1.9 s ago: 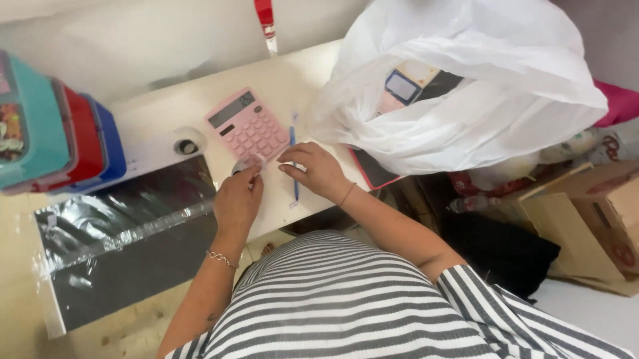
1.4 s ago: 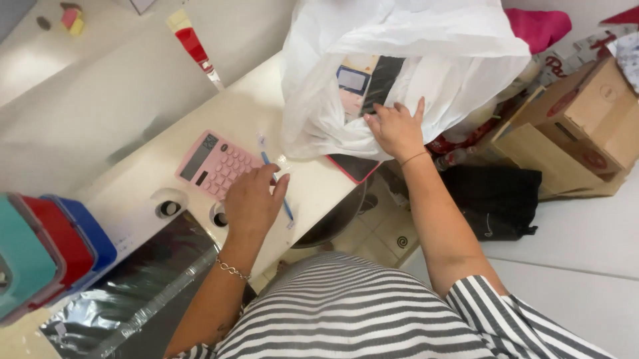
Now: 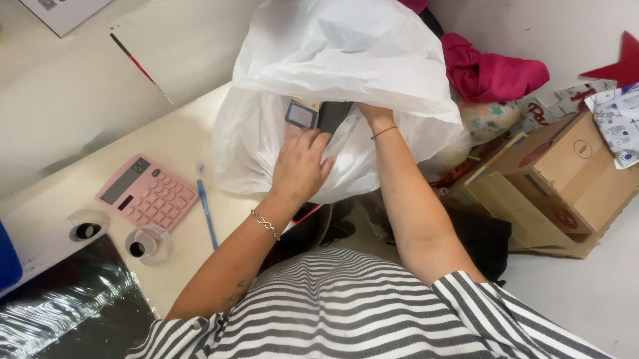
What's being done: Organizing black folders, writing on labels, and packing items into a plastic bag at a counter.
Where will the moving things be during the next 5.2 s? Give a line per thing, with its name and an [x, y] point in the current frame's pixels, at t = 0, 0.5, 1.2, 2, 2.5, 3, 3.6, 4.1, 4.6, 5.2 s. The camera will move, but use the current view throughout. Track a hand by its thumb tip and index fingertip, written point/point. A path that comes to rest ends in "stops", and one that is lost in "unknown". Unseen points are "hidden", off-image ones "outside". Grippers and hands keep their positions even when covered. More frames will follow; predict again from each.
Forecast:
black folder in clear plastic wrap: [333, 116] [326, 124] [362, 179] [265, 215] [113, 308] [103, 333] [113, 326] stops
roll of white price labels: [147, 244] [147, 244] [147, 244] [147, 244] [147, 244] [147, 244] [151, 256] [150, 252] [147, 252] [161, 243]
left hand: [334, 158]/[330, 134] [336, 193]/[329, 172] [273, 162]/[286, 162] [226, 276]/[234, 264] outside/[143, 350] outside [107, 318]/[129, 299] [158, 272]/[149, 259] [152, 271]/[148, 261] [150, 268]/[164, 261]
right hand: [374, 84]/[374, 90] [375, 92]/[371, 93] [420, 185]/[420, 193] [325, 218]/[333, 194] [197, 276]/[196, 252] [190, 247]/[203, 236] [162, 262]/[159, 242] [157, 272]/[149, 267] [163, 261]/[155, 256] [165, 260]/[162, 263]

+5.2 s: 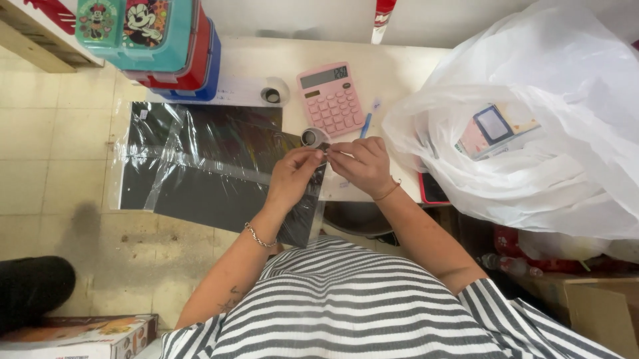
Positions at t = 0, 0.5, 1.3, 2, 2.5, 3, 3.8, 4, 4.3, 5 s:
black folder in clear plastic wrap: [240, 177] [240, 177] [252, 184] [266, 175] [268, 173] [277, 173] [233, 154] [233, 152] [226, 156] [182, 139]
left hand: [322, 152]/[323, 154] [268, 174]/[269, 169] [207, 203]/[195, 179] [211, 203]/[198, 178] [212, 204]/[199, 179] [199, 202]/[159, 171] [116, 176]/[117, 176] [134, 165]/[108, 149] [202, 156]/[191, 141] [489, 164]/[501, 161]
right hand: [329, 153]/[329, 154] [273, 166]/[275, 160] [185, 119]/[194, 114] [192, 121]/[198, 118] [182, 121]/[200, 116] [220, 171]/[229, 162] [229, 183]/[237, 163] [249, 159]/[254, 149] [286, 146]/[290, 136] [495, 165]/[504, 151]

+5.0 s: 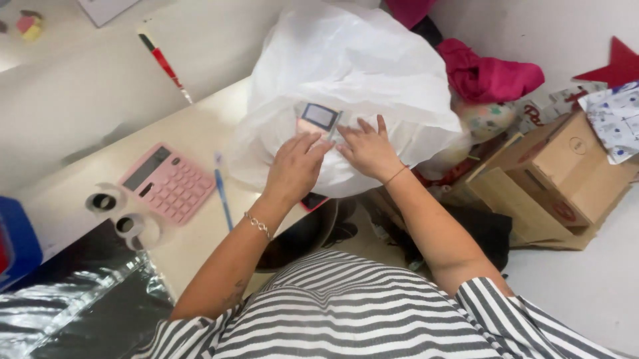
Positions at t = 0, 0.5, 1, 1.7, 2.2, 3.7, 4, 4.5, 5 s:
white plastic bag: [344, 100] [335, 93] [331, 98] [345, 98] [365, 94] stops
black folder in clear wrap with map on back: hidden [370, 83] [350, 102] [363, 121] [369, 116] [118, 319] [89, 316] [66, 338] [65, 336]
roll of white price labels: [130, 226] [130, 226] [130, 226] [130, 226] [130, 226] [130, 226] [130, 226] [130, 226] [148, 231]
pastel sticky note packs: [319, 120] [336, 89] [333, 90] hidden hidden [322, 128] stops
left hand: [324, 155]/[330, 147] [325, 67]/[319, 19] [334, 75]/[337, 24] [349, 118]/[343, 76] [282, 163]/[285, 131] outside outside [151, 282]/[144, 273] [175, 256]/[179, 249]
right hand: [337, 147]/[338, 132] [380, 108]/[375, 99] [352, 80]/[349, 78] [397, 113]/[391, 109] [400, 139]/[395, 145] [92, 279]/[84, 255] [116, 301]/[103, 285] [171, 237]/[155, 231] [183, 237]/[184, 231]

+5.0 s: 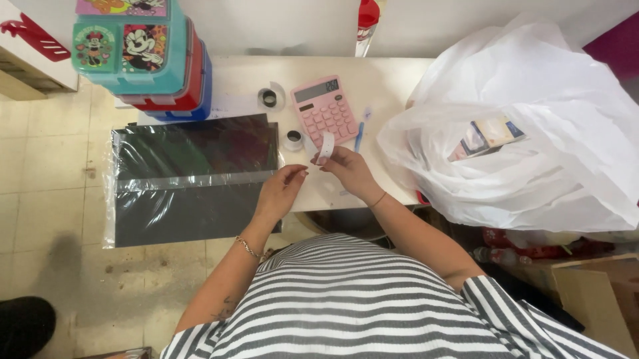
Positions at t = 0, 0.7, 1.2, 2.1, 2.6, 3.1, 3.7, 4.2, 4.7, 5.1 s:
black folder in clear wrap with map on back: [195, 183] [195, 183] [195, 183] [195, 183] [195, 183] [195, 183] [208, 182] [226, 182] [222, 184] [219, 184]
roll of white price labels: [294, 139] [322, 159] [307, 155] [302, 154] [312, 160] [321, 164] stops
left hand: [304, 170]/[305, 167] [322, 167]/[322, 162] [308, 158]/[302, 143] [310, 167]/[316, 160] [306, 164]/[308, 167] [237, 183]/[237, 179] [132, 183]/[131, 177] [125, 157]/[124, 142] [117, 159]/[116, 143] [117, 160]/[112, 144]
right hand: [319, 160]/[318, 155] [333, 161]/[337, 150] [328, 164]/[325, 155] [322, 162]/[320, 158] [316, 162]/[316, 161] [244, 174]/[249, 167] [149, 171]/[153, 166] [149, 159]/[146, 149] [126, 141]/[131, 138] [118, 143]/[124, 139]

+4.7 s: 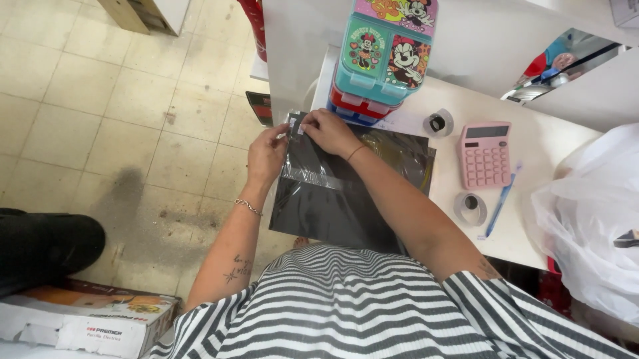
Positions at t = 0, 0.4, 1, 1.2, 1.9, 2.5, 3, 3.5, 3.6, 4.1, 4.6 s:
white plastic bag: [594, 214] [594, 214] [594, 214] [594, 214] [594, 214] [594, 214] [594, 214] [594, 214] [594, 214] [591, 206] [575, 197]
black folder in clear wrap with map on back: [351, 185] [349, 185] [350, 184] [350, 184] [349, 181] [348, 175] [358, 176] [384, 166] stops
left hand: [284, 139]/[288, 123] [284, 140]/[286, 123] [285, 139]/[288, 123] [285, 139]/[287, 124] [291, 165]/[272, 152] [293, 153]/[277, 141] [383, 173]/[387, 157] [517, 229]/[521, 224] [543, 234]/[548, 229] [621, 251]/[604, 230] outside
right hand: [302, 126]/[303, 122] [301, 127]/[301, 124] [299, 127]/[300, 124] [298, 129]/[304, 121] [370, 196]/[393, 169] [389, 183]/[413, 163] [434, 202]/[440, 187] [541, 238]/[537, 232] [574, 242]/[572, 235] [604, 281]/[594, 269] outside

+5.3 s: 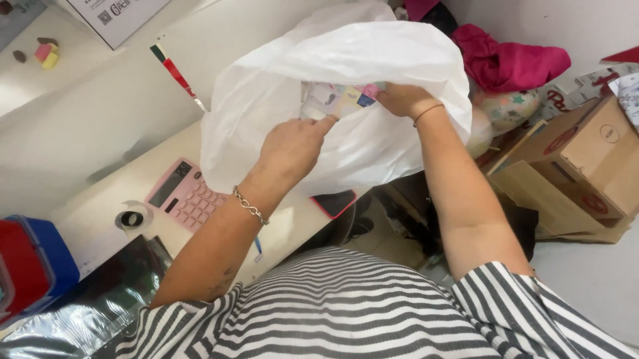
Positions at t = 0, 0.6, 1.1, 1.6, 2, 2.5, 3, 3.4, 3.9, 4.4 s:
white plastic bag: [337, 105] [333, 110] [340, 106] [340, 103] [341, 98] [338, 96] [338, 96] [337, 100] [330, 85] [323, 79]
pink mug in clear wrap: hidden [362, 81] [362, 81] [363, 82] [396, 110] [302, 196] [280, 200] stops
pastel sticky note packs: [339, 99] [329, 132] [345, 106] [345, 106] [345, 106] [345, 106] [345, 106] [337, 108] [332, 107] [332, 107]
left hand: [302, 141]/[329, 119] [322, 63]/[294, 33] [349, 72]/[338, 42] [333, 74]/[334, 32] [332, 62]/[340, 47] [292, 108]/[300, 94] [273, 138]/[274, 127] [308, 78]/[323, 70] [313, 51]/[314, 18] [312, 41]/[323, 12]
right hand: [371, 95]/[367, 92] [340, 164]/[329, 166] [368, 115]/[357, 109] [360, 91]/[373, 59] [424, 114]/[417, 97] [312, 176]/[305, 171] [310, 140]/[312, 138] [349, 86]/[359, 70] [318, 101]/[331, 91] [310, 78]/[325, 75]

